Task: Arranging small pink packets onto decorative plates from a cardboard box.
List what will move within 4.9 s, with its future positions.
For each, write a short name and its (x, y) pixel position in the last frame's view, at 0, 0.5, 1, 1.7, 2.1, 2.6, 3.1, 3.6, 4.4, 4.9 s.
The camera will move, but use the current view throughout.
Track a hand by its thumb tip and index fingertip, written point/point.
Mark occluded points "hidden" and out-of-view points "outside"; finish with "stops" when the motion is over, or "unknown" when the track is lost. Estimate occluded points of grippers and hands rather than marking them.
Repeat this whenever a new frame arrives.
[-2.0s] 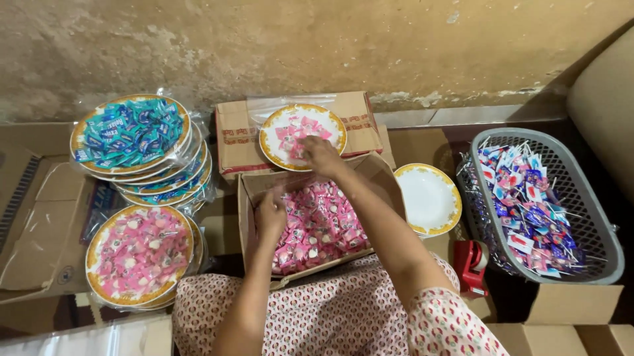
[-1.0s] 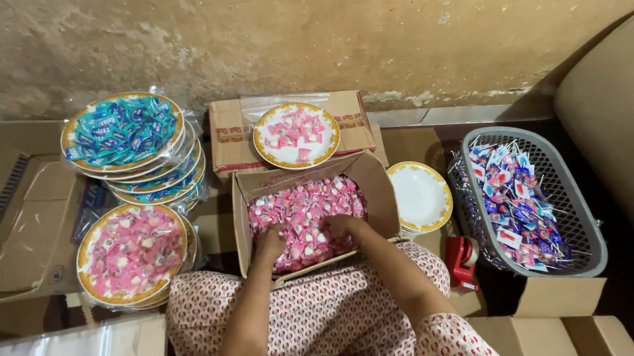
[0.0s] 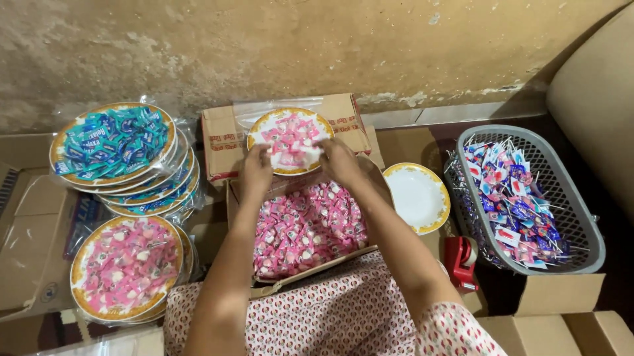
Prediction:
left hand: (268, 159)/(273, 149) (282, 241)/(281, 227) (272, 228)/(274, 217) (264, 168)/(264, 160) (278, 231)/(284, 226) (266, 196)/(271, 178) (257, 189)/(265, 186) (283, 235)/(284, 228) (278, 166)/(280, 157) (275, 235)/(274, 224)
right hand: (320, 159)/(314, 148) (335, 236)/(324, 224) (329, 213)/(325, 209) (323, 173)/(319, 166) (317, 232)/(314, 223) (320, 185)/(317, 182) (331, 178)/(331, 176) (324, 234)/(318, 225) (316, 157)/(310, 148) (327, 229)/(326, 215)

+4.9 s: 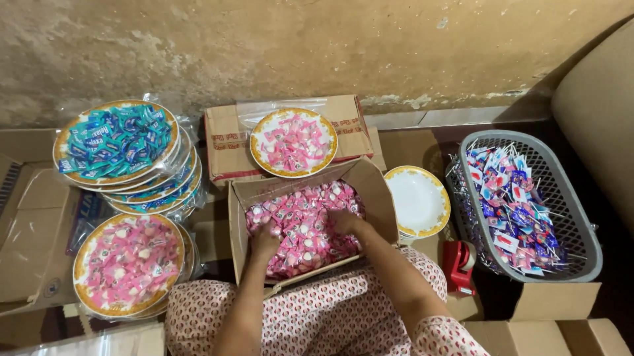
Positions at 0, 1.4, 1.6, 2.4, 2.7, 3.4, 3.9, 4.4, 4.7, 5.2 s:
small bunch of pink packets: hidden (325, 177) (310, 155) hidden hidden hidden hidden hidden hidden hidden
small bunch of pink packets: hidden (269, 186) (279, 155) hidden hidden hidden hidden hidden hidden hidden
small bunch of pink packets: hidden hidden hidden hidden hidden hidden hidden (324, 212) (320, 162) hidden
small bunch of pink packets: hidden hidden hidden hidden hidden hidden hidden (269, 226) (270, 173) hidden
left hand: (274, 237)/(274, 227) (270, 187)/(276, 180) (274, 168)/(285, 154) (273, 228)/(280, 221) (272, 229)/(280, 223) (271, 231)/(279, 225) (287, 244)/(290, 232) (266, 226)/(271, 224) (273, 165)/(267, 163) (272, 221)/(269, 214)
right hand: (327, 232)/(326, 218) (328, 187)/(329, 187) (315, 170)/(314, 166) (282, 173)/(279, 165) (282, 172)/(280, 161) (316, 164)/(306, 156) (326, 246)/(323, 232) (326, 222)/(325, 215) (321, 159)/(319, 153) (326, 226)/(323, 205)

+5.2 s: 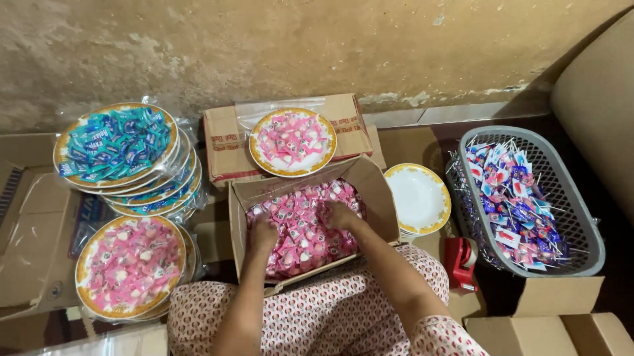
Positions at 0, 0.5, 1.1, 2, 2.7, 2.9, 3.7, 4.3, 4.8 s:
left hand: (272, 224)/(269, 217) (278, 235)/(280, 228) (277, 159)/(271, 144) (283, 244)/(281, 235) (274, 163)/(271, 145) (267, 193)/(268, 186) (278, 230)/(272, 223) (275, 160)/(270, 150) (275, 221)/(268, 207)
right hand: (327, 229)/(324, 207) (322, 221)/(325, 215) (318, 157)/(316, 144) (320, 220)/(319, 217) (317, 149)/(314, 140) (325, 180)/(324, 180) (324, 220)/(322, 209) (322, 149)/(318, 132) (324, 209)/(328, 192)

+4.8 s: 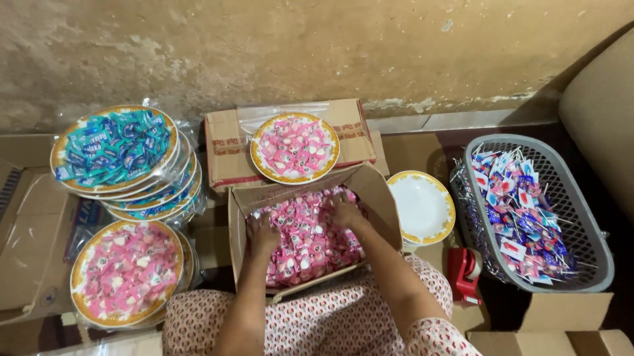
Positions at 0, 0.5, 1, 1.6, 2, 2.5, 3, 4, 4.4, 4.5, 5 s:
small bunch of pink packets: hidden hidden hidden hidden (316, 229) (314, 151) hidden hidden hidden hidden hidden
small bunch of pink packets: hidden hidden hidden hidden (271, 240) (276, 155) hidden hidden hidden hidden hidden
left hand: (278, 226)/(270, 212) (284, 236)/(275, 227) (269, 199)/(270, 197) (282, 254)/(285, 242) (271, 244)/(278, 240) (279, 164)/(277, 144) (278, 231)/(283, 222) (281, 235)/(288, 229) (279, 237)/(285, 230) (281, 242)/(283, 227) (283, 249)/(289, 238)
right hand: (327, 215)/(332, 198) (317, 227)/(321, 222) (329, 194)/(328, 194) (327, 257)/(324, 248) (313, 233)/(317, 230) (320, 161)/(310, 146) (284, 171)/(285, 163) (279, 166)/(278, 156) (301, 179)/(299, 173) (324, 202)/(323, 199) (332, 245)/(328, 239)

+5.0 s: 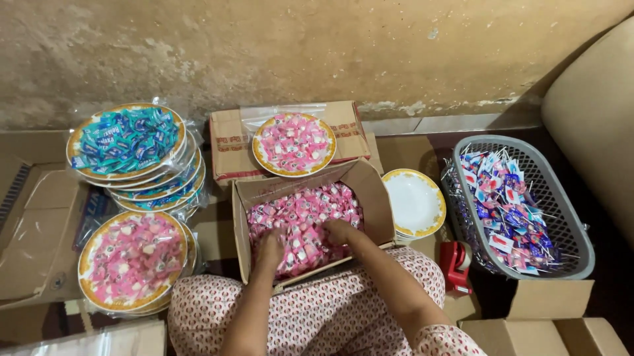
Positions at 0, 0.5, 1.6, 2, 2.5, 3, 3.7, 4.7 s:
left hand: (282, 244)/(287, 234) (263, 200)/(265, 196) (274, 239)/(274, 231) (268, 202)/(259, 193) (268, 222)/(266, 212) (272, 242)/(279, 237) (274, 159)/(263, 149) (269, 237)/(274, 223)
right hand: (329, 241)/(324, 235) (325, 190)/(325, 190) (317, 233)/(319, 211) (327, 194)/(325, 188) (326, 206)/(325, 201) (319, 232)/(318, 223) (319, 157)/(322, 141) (324, 218)/(324, 217)

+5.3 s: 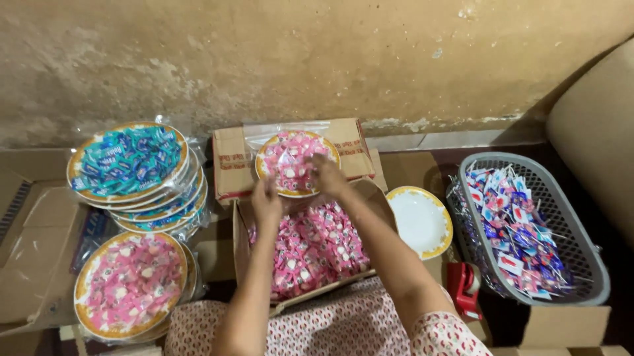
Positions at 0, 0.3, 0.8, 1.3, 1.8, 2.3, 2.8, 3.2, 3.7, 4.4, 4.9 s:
small bunch of pink packets: hidden hidden hidden hidden hidden hidden (324, 232) (322, 233) (333, 212) hidden hidden
small bunch of pink packets: hidden hidden hidden hidden hidden hidden (272, 244) (276, 249) (270, 220) hidden hidden
left hand: (276, 184)/(276, 178) (279, 242)/(283, 235) (280, 246)/(286, 239) (278, 247)/(284, 239) (276, 248)/(282, 240) (293, 258)/(294, 246) (272, 250)/(275, 240) (282, 253)/(284, 252) (265, 230)/(265, 225) (287, 260)/(288, 251) (270, 252)/(270, 241)
right hand: (309, 173)/(304, 161) (289, 185)/(289, 177) (287, 177)/(287, 164) (285, 176)/(287, 170) (297, 184)/(297, 172) (324, 260)/(320, 250) (329, 234)/(323, 234) (328, 237)/(322, 238) (334, 218)/(327, 214) (316, 256)/(316, 245) (321, 234)/(320, 229)

